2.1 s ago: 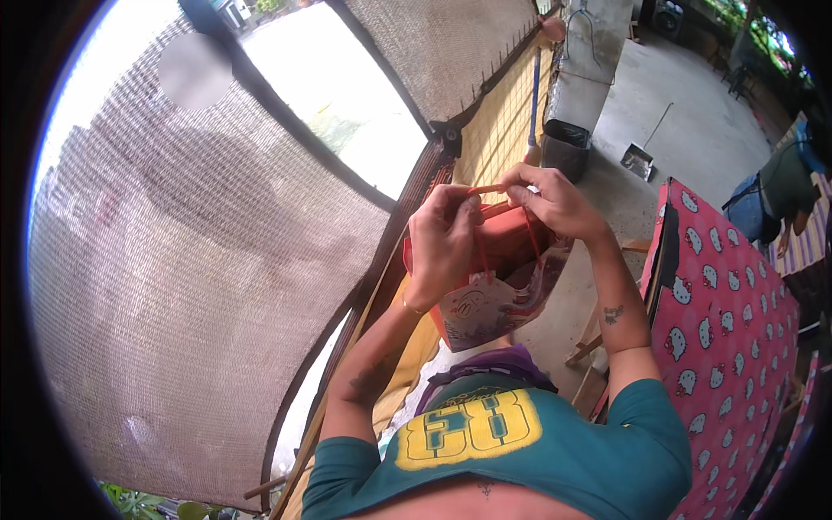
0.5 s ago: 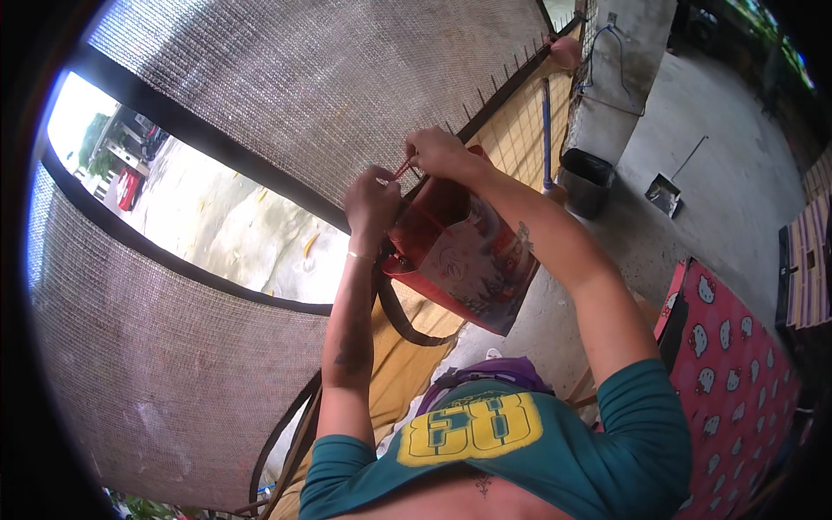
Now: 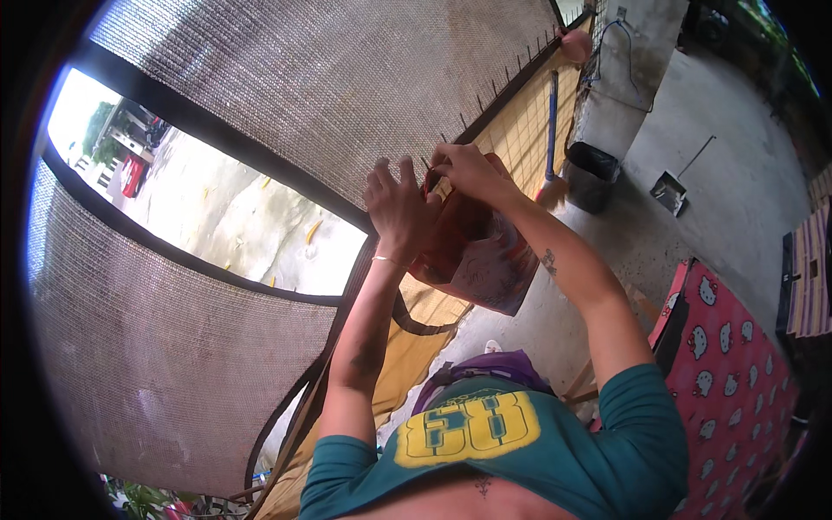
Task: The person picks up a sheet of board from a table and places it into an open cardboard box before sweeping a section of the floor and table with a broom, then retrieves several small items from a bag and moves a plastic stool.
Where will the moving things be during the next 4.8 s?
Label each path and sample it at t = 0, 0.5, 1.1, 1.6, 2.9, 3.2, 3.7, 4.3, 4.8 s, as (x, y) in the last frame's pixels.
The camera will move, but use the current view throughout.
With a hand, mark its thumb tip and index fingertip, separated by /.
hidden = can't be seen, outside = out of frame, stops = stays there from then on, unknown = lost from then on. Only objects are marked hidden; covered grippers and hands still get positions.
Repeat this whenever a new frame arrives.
red printed gift bag: (478, 247) (500, 250) (502, 247) (497, 247) (489, 269) (489, 269) hidden hidden hidden
left hand: (430, 193)/(406, 162) (456, 230)/(449, 209) (461, 290)/(457, 280) (457, 290)/(456, 284) (477, 443)/(474, 434) (454, 471)/(457, 465) (444, 488)/(452, 484) outside/(395, 516) (490, 467)/(506, 470)
right hand: (434, 169)/(436, 159) (474, 190)/(476, 169) (516, 286)/(515, 287) (513, 288)/(511, 287) (434, 479)/(433, 476) (400, 499)/(398, 495) (346, 489)/(341, 472) (326, 496)/(326, 487) (316, 495)/(317, 488)

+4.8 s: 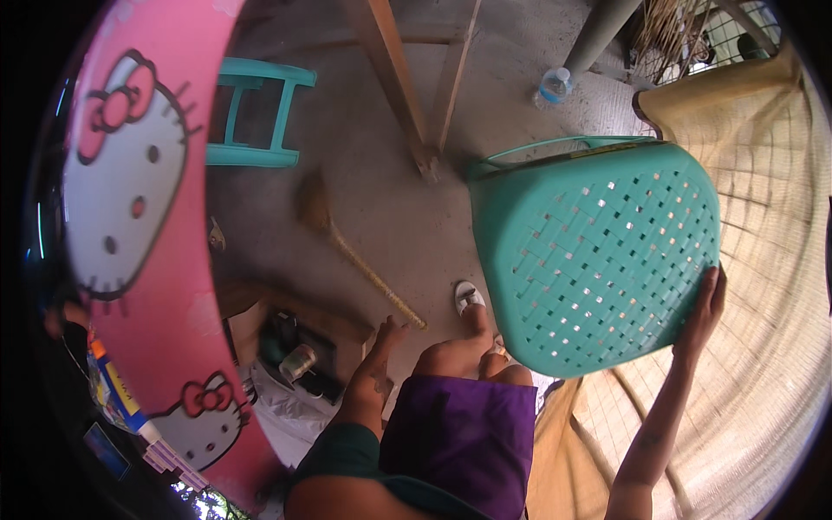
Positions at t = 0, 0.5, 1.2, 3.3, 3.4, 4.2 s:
green plastic stool: (595, 253) (606, 251) (594, 251) (580, 215) (579, 217) (595, 247)
short straw broom: (354, 257) (359, 254) (348, 174) (379, 45) (421, 49) (388, 234)
left hand: (412, 323)/(390, 314) (409, 301)/(397, 309) (371, 256)/(347, 242) (391, 77)/(383, 65) (395, 102)/(394, 78) (369, 330)/(361, 302)
right hand: (717, 272)/(710, 257) (717, 283)/(731, 267) (668, 160)/(686, 132) (643, 171)/(672, 149) (648, 168)/(675, 147) (649, 164)/(670, 135)

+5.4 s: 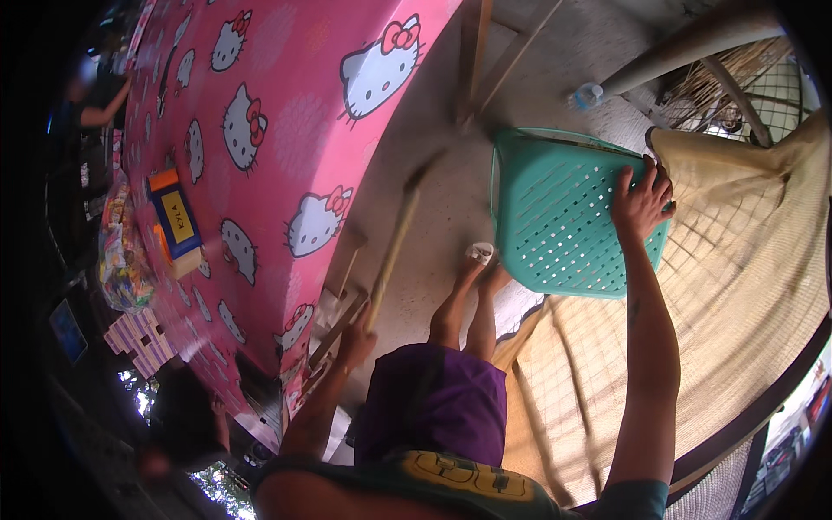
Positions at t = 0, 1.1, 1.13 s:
green plastic stool: (575, 217) (559, 211) (561, 211)
short straw broom: (397, 240) (388, 352) (375, 354)
left hand: (371, 330)/(366, 296) (373, 412)/(370, 387) (373, 416)/(368, 392)
right hand: (625, 164)/(648, 153) (631, 160)/(652, 147) (642, 165)/(661, 150)

